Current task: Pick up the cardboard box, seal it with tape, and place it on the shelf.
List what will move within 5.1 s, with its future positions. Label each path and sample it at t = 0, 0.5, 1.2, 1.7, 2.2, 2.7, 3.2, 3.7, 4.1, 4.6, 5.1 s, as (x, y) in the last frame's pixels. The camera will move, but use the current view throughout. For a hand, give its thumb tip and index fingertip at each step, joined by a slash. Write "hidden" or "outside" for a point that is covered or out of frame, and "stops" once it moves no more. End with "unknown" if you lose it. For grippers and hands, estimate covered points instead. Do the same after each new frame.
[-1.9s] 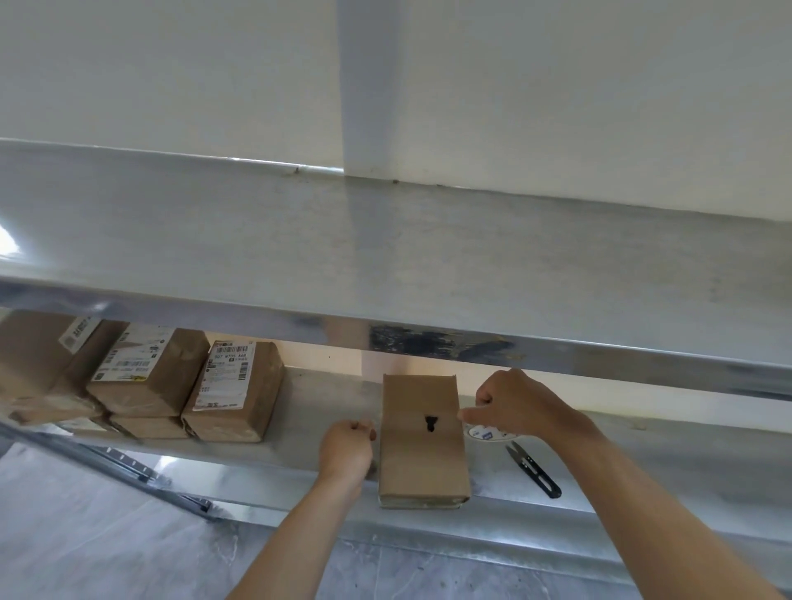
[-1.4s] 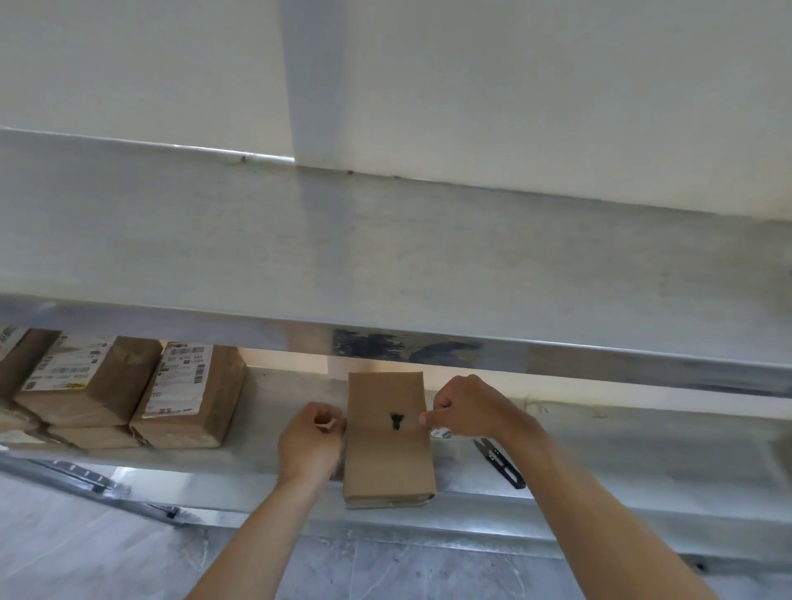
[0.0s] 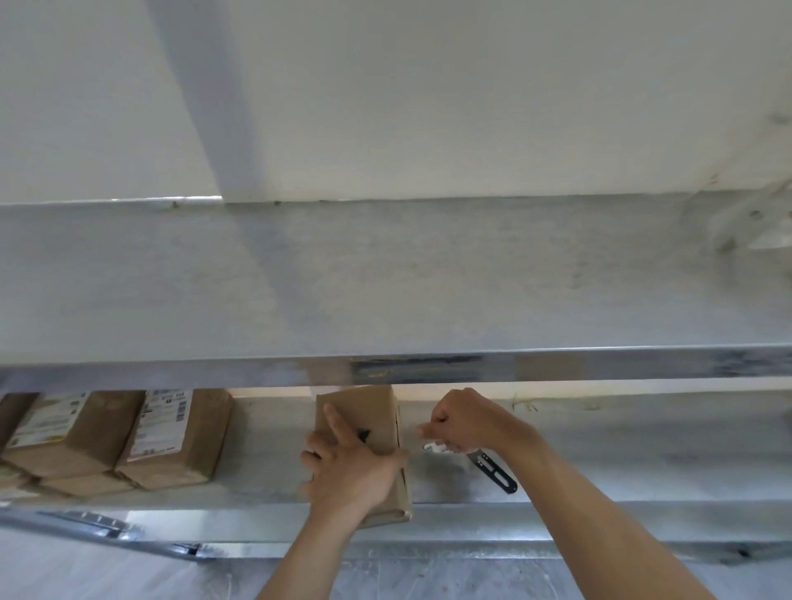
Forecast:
wide cardboard box with black mark: (363, 453) (349, 454) (326, 446) (323, 448) (348, 455) (337, 461) (336, 455) (334, 456) (343, 452) (346, 457) (341, 447)
roll of clear tape: (445, 445) (427, 443) (384, 444) (392, 446) (430, 454) (407, 458) (401, 458) (405, 458) (426, 450) (407, 452) (395, 454)
left hand: (407, 444)/(323, 405) (355, 448)/(315, 409) (370, 442)/(291, 410) (359, 450)/(282, 397) (349, 448)/(302, 401) (319, 455)/(307, 426) (389, 459)/(322, 405) (386, 457)/(302, 411) (355, 457)/(302, 417) (336, 460)/(317, 429) (393, 455)/(297, 410)
right hand: (411, 428)/(443, 443) (392, 424)/(423, 436) (351, 427)/(390, 439) (366, 428)/(399, 446) (397, 433)/(431, 450) (373, 439)/(400, 453) (377, 439)/(407, 454) (379, 444)/(408, 456) (397, 433)/(423, 447) (376, 437)/(406, 450) (375, 434)/(396, 452)

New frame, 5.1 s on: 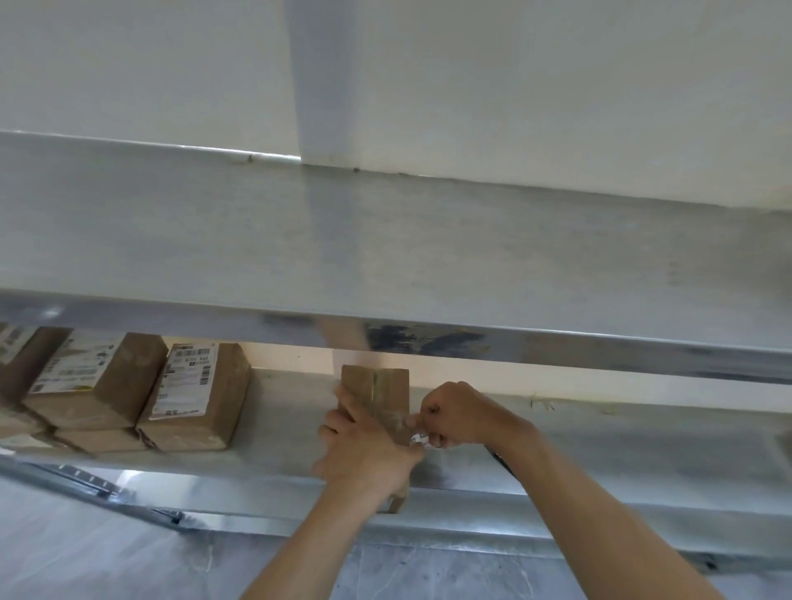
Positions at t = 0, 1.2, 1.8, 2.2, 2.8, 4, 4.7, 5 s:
wide cardboard box with black mark: (374, 427) (383, 442) (367, 459) stops
roll of clear tape: (427, 438) (454, 446) (424, 443) (446, 436) (469, 428) (470, 421) stops
black thread snips: (501, 463) (501, 463) (501, 463) (501, 463) (501, 463) (499, 473) (441, 496) (427, 466)
left hand: (427, 439)/(332, 385) (374, 436)/(329, 407) (401, 432)/(425, 416) (429, 405)/(442, 414) (463, 413)/(458, 423) stops
right hand: (408, 417)/(428, 436) (423, 427)/(452, 444) (411, 427)/(429, 439) (437, 419)/(435, 423) (460, 424)/(457, 402) (518, 482)/(514, 484) (427, 504)/(429, 524) (420, 470)/(419, 496)

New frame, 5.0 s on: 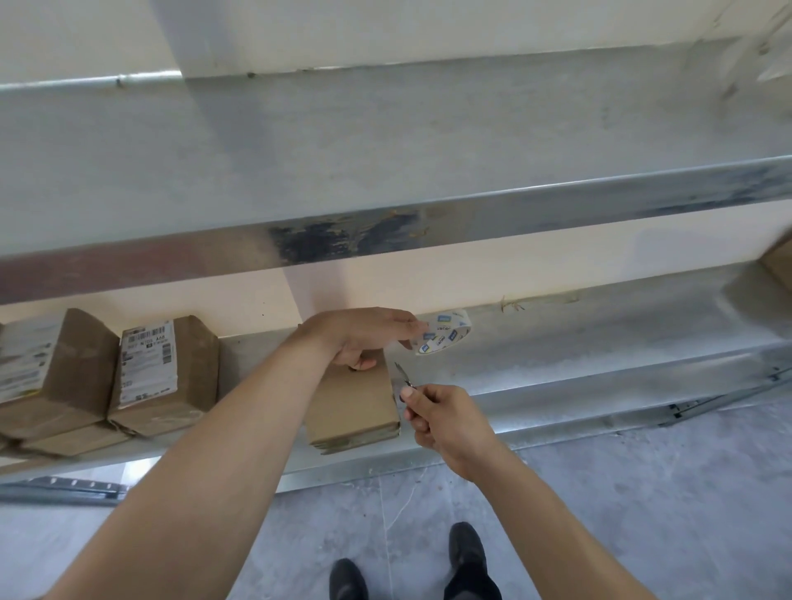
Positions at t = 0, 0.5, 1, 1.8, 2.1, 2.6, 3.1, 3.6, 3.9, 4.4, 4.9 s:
roll of clear tape: (441, 332) (440, 332) (440, 333) (441, 330) (440, 330) (444, 324) (418, 323) (431, 342) (483, 321) stops
black thread snips: (407, 381) (404, 365) (405, 365) (466, 363) (473, 367) stops
left hand: (429, 324)/(426, 337) (427, 324)/(427, 338) (427, 326)/(427, 339) (428, 319)/(428, 333) (428, 314)/(432, 333) (415, 332)/(404, 322) (369, 320)/(378, 326) (377, 330)/(370, 350) (293, 347)/(298, 358) (301, 364)/(306, 363) (329, 396)/(314, 360)
right hand: (403, 387)/(406, 410) (402, 373)/(399, 390) (403, 373)/(394, 390) (459, 380)/(473, 318) (446, 324)/(442, 314) (458, 318)/(455, 310) (421, 331)/(426, 317) (443, 367)/(447, 354) (483, 337)/(492, 338) (369, 353)/(381, 348) (390, 379)/(411, 357)

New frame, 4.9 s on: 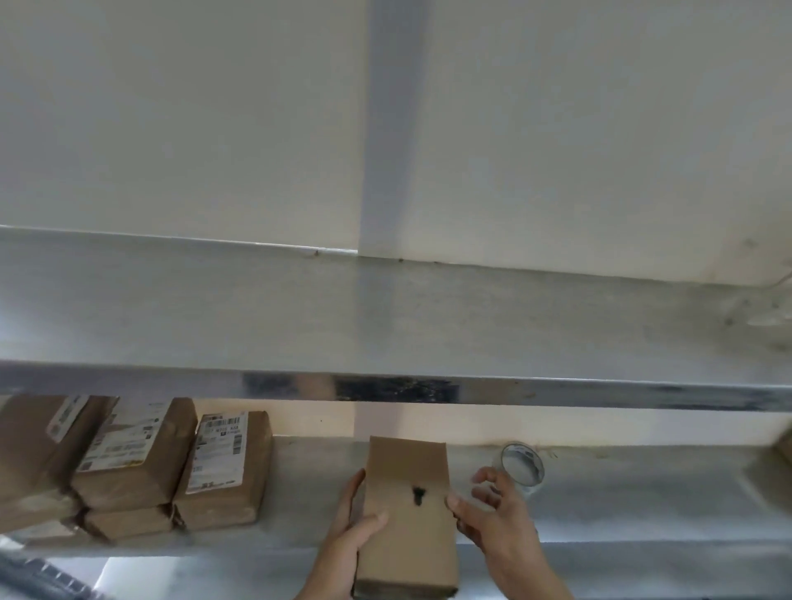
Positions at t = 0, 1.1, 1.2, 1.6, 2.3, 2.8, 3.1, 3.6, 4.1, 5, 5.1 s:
wide cardboard box with black mark: (407, 517) outside outside outside outside outside outside hidden hidden hidden hidden
left hand: (387, 516)/(373, 476) outside outside outside outside (785, 426)/(775, 425) (766, 429)/(754, 419) outside outside outside outside
right hand: (448, 509)/(468, 489) outside outside outside outside outside outside (684, 555)/(614, 559) (440, 564)/(378, 568) (74, 431)/(62, 420) (44, 421)/(44, 408)

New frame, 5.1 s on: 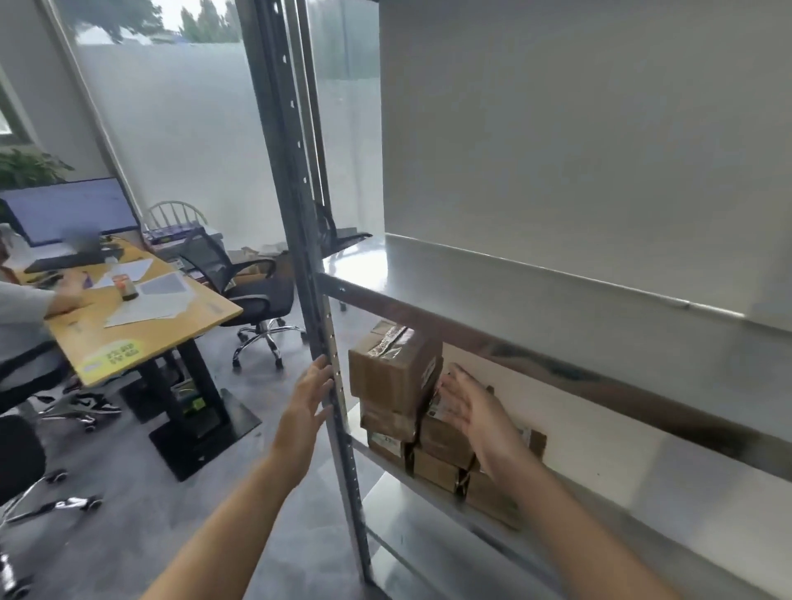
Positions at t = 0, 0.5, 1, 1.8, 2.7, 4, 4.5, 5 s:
narrow cardboard box with black mark: (395, 364) (391, 365) (434, 390) outside outside outside stops
left hand: (317, 363)/(332, 354) (349, 333)/(367, 341) (385, 357)/(407, 356) outside/(731, 580) (703, 575)/(733, 581) outside outside (740, 557)/(749, 581)
right hand: (456, 371)/(446, 363) (424, 334)/(429, 339) (472, 363)/(476, 351) outside outside outside outside outside

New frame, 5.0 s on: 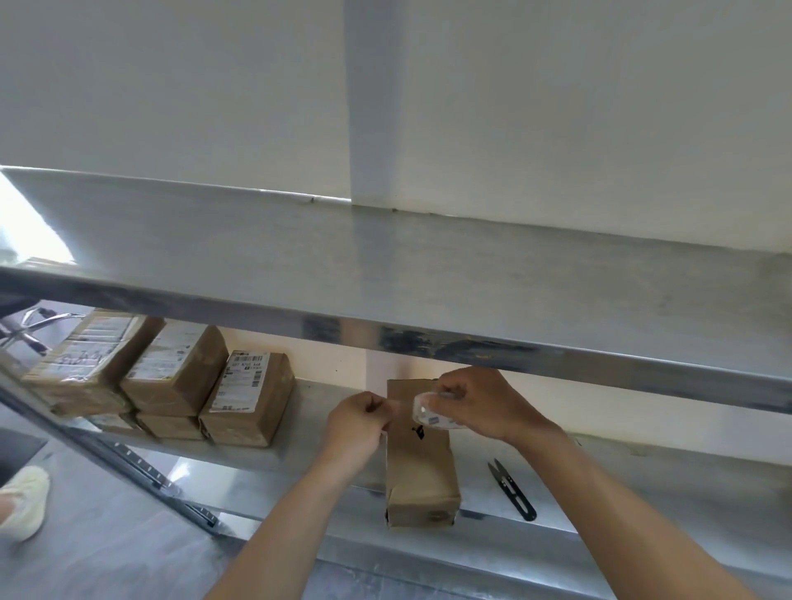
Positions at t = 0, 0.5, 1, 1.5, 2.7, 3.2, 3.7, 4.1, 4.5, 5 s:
roll of clear tape: (439, 411) (473, 425) (474, 439) (468, 448) (466, 447) (473, 456) (439, 458) (427, 459) (425, 459) (464, 450)
narrow cardboard box with black mark: (421, 455) (421, 455) (421, 455) (421, 455) (421, 445) (388, 450) (370, 453) (366, 450) (363, 448) (383, 444)
left hand: (390, 402)/(394, 417) (369, 422)/(370, 437) (374, 439)/(375, 449) (384, 450)/(382, 451) (471, 440)/(390, 393) (398, 447)/(347, 409) (367, 449)/(343, 419) (413, 454)/(340, 404) (413, 452)/(340, 398) (408, 439)/(348, 395)
right hand: (426, 398)/(446, 416) (441, 413)/(469, 424) (445, 426)/(470, 434) (442, 431)/(466, 443) (458, 425)/(482, 438) (441, 432)/(474, 448) (406, 433)/(436, 450) (394, 436)/(427, 450) (407, 437)/(430, 452) (433, 425)/(460, 441)

